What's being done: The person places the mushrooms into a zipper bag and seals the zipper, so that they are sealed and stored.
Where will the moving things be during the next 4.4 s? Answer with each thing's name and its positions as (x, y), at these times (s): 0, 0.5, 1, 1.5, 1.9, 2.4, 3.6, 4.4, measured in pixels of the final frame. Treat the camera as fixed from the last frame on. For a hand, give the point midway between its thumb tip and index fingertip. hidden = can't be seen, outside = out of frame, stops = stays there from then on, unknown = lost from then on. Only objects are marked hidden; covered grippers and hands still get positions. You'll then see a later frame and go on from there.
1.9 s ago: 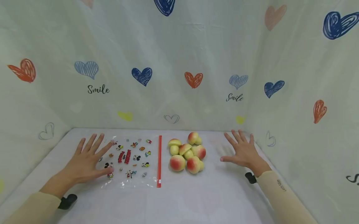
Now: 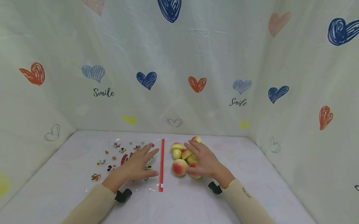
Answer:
clear cartoon-print zipper bag with red zip: (130, 164) (130, 164) (128, 165) (121, 166) (115, 167) (113, 166) stops
left hand: (156, 163) (157, 165) (152, 170) unknown
right hand: (183, 158) (174, 161) (168, 163) (162, 165) (154, 166) (149, 168) (144, 169) (142, 168)

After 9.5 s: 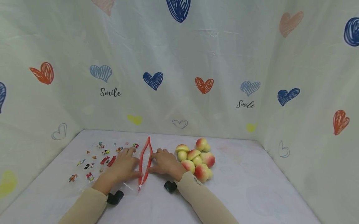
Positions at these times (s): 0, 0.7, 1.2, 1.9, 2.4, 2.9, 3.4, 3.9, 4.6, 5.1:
left hand: (138, 171) (144, 169) (141, 171) (136, 168) (133, 162) (135, 160) stops
right hand: (145, 166) (146, 167) (145, 167) (145, 166) (145, 166) (145, 167) (145, 165) (153, 161) (174, 162) (179, 167)

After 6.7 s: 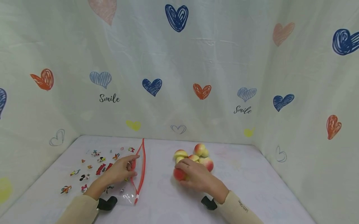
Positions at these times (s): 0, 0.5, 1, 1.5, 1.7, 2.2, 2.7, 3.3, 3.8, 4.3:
yellow toy mushroom with red-tinted cap: (181, 174) (177, 171) (165, 166) (156, 162) (153, 160) (149, 158) (149, 160) (147, 159) (144, 160) (142, 161)
right hand: (175, 177) (172, 174) (161, 169) (151, 163) (148, 161) (147, 159) (146, 161) (145, 160) (143, 161) (141, 161)

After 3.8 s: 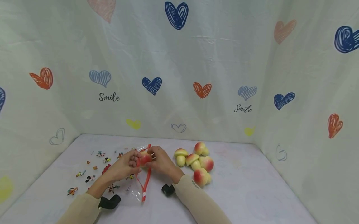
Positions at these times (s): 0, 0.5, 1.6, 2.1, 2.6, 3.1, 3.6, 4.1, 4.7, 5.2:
yellow toy mushroom with red-tinted cap: (201, 177) (201, 177) (201, 177) (201, 177) (201, 177) (200, 178) (200, 177) (201, 178) (201, 178) (192, 179)
right hand: (143, 160) (141, 160) (149, 157) (170, 160) (187, 167) (195, 173) (196, 179) (197, 181) (197, 181) (188, 182)

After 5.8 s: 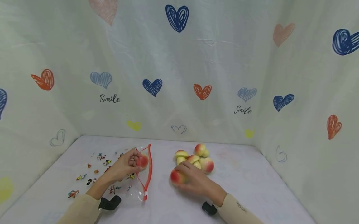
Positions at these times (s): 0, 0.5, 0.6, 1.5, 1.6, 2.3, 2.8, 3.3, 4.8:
yellow toy mushroom with red-tinted cap: (178, 177) (167, 171) (164, 169) (154, 164) (153, 163) (151, 162) (150, 163) (151, 163) (147, 164)
right hand: (173, 180) (161, 172) (159, 171) (148, 164) (148, 164) stops

